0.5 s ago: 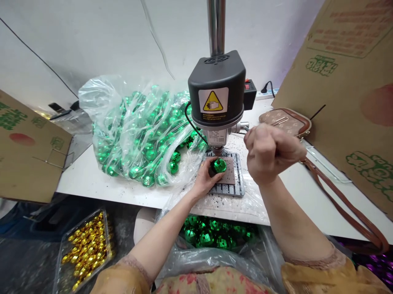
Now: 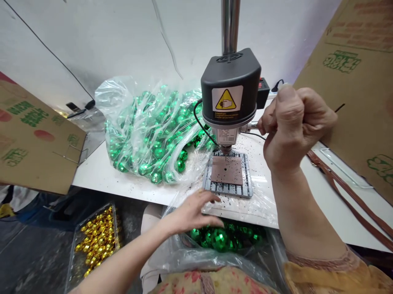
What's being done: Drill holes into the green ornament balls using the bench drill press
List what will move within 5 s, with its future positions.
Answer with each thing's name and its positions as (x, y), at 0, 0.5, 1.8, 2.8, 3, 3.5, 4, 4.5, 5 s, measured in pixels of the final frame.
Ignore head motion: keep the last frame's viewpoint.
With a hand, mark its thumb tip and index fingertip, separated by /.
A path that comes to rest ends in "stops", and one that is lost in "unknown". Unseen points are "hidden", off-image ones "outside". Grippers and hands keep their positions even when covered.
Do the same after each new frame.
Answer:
green faceted ornament ball: hidden (183, 147) (223, 163) (226, 165) (226, 165) (226, 165) (225, 165) hidden hidden
green faceted ornament ball: (180, 167) (180, 167) (180, 167) (180, 167) (180, 167) (180, 167) (180, 167) (180, 167) (198, 159)
left hand: (221, 219)/(219, 202) (192, 154)/(192, 154) (227, 167)/(223, 156) (230, 170)/(226, 157) (230, 169)/(226, 157) (230, 170)/(226, 157) (230, 169)/(223, 157) (193, 177)/(199, 175) (200, 161)/(200, 153)
right hand: (280, 89)/(281, 128) (281, 91)/(280, 130) (259, 110)/(258, 125) (275, 128)/(281, 154) (271, 133)/(279, 158) (263, 142)/(275, 163) (279, 98)/(277, 135) (281, 82)/(282, 123) (283, 81)/(283, 123)

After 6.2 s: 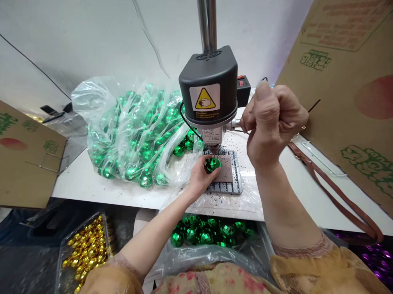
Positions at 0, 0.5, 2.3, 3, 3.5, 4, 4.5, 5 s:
green faceted ornament ball: hidden hidden hidden hidden (197, 161) (211, 161) (216, 164) (216, 164)
left hand: (218, 167)/(213, 157) (221, 168)/(215, 157) (221, 167)/(215, 157) (182, 160)/(186, 158) (196, 161)/(193, 151) (214, 164)/(209, 154) (219, 169)/(213, 157) (221, 171)/(215, 158)

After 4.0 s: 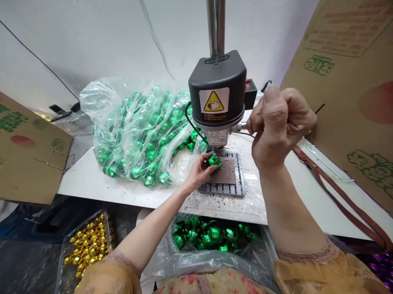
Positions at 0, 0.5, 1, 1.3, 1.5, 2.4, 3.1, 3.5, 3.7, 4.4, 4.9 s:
drill press feed lever: (247, 126) (247, 127) (248, 128) (248, 130) (248, 132) (249, 135) (249, 129) (249, 130) (248, 131) stops
green faceted ornament ball: (214, 163) (219, 165) (220, 166) (219, 166) (220, 166) (219, 166) (211, 171) (205, 173) (204, 177) (207, 240) hidden
left hand: (217, 165)/(212, 156) (222, 171)/(216, 159) (224, 172)/(218, 159) (224, 172)/(218, 159) (224, 172)/(217, 159) (224, 172)/(218, 159) (217, 173)/(206, 167) (213, 177)/(200, 170) (211, 181)/(201, 173) (215, 254)/(218, 229) (186, 156)/(192, 149)
right hand: (268, 89)/(266, 126) (267, 91)/(265, 127) (263, 123)/(263, 150) (259, 132)/(268, 156) (253, 140)/(265, 162) (251, 145)/(261, 165) (266, 71)/(265, 112) (265, 74)/(265, 113) (265, 78)/(265, 113) (272, 83)/(267, 118) (269, 84)/(267, 121)

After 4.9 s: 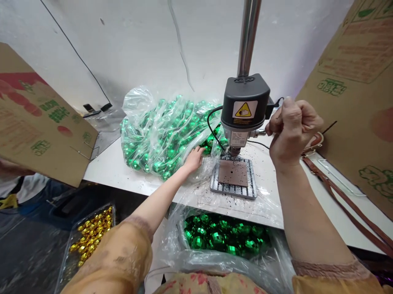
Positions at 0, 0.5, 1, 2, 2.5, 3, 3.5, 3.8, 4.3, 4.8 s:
green faceted ornament ball: hidden (202, 150) (228, 167) (233, 166) (233, 167) (234, 166) (234, 166) (234, 166) (234, 167) (220, 165)
left hand: (201, 157)/(207, 150) (207, 149)/(205, 145) (231, 169)/(227, 160) (237, 173)/(231, 160) (237, 173)/(232, 161) (238, 173)/(232, 161) (238, 172)/(232, 161) (238, 173)/(232, 161) (237, 173)/(232, 162) (223, 164)/(221, 159)
right hand: (287, 97)/(284, 125) (287, 99)/(283, 125) (290, 98)/(284, 126) (290, 98)/(284, 127) (281, 126)/(277, 148) (276, 133)/(280, 154) (270, 141)/(279, 160) (268, 143)/(278, 160) (277, 120)/(278, 145) (286, 92)/(283, 120)

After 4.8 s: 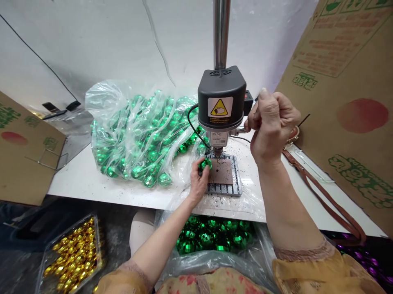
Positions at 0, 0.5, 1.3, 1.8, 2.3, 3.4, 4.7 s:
green faceted ornament ball: (205, 166) (207, 224) hidden hidden hidden hidden hidden
green faceted ornament ball: hidden hidden (189, 147) (208, 165) (216, 166) (218, 166) (215, 169)
left hand: (208, 165)/(205, 159) (213, 212)/(213, 206) (191, 150)/(192, 142) (211, 167)/(206, 157) (220, 171)/(214, 159) (223, 172)/(217, 161) (220, 174)/(213, 163)
right hand: (262, 89)/(262, 120) (263, 91)/(262, 121) (262, 93)/(260, 122) (267, 93)/(262, 121) (266, 93)/(263, 124) (257, 133)/(258, 154) (258, 96)/(260, 127)

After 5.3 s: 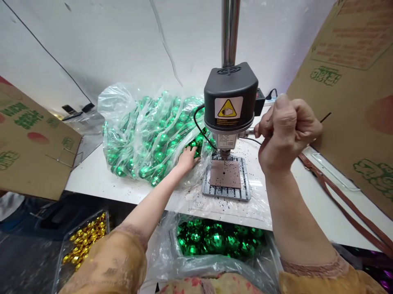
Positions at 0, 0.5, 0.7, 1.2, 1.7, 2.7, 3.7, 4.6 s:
green faceted ornament ball: (193, 149) (209, 160) (217, 165) (226, 167) (225, 168) (225, 169) (222, 168) hidden
right hand: (280, 97)/(276, 130) (281, 102)/(276, 135) (279, 104)/(275, 135) (279, 109)/(274, 140) (276, 116)/(273, 146) (262, 145)/(269, 164) (278, 107)/(275, 140) (278, 108)/(279, 134)

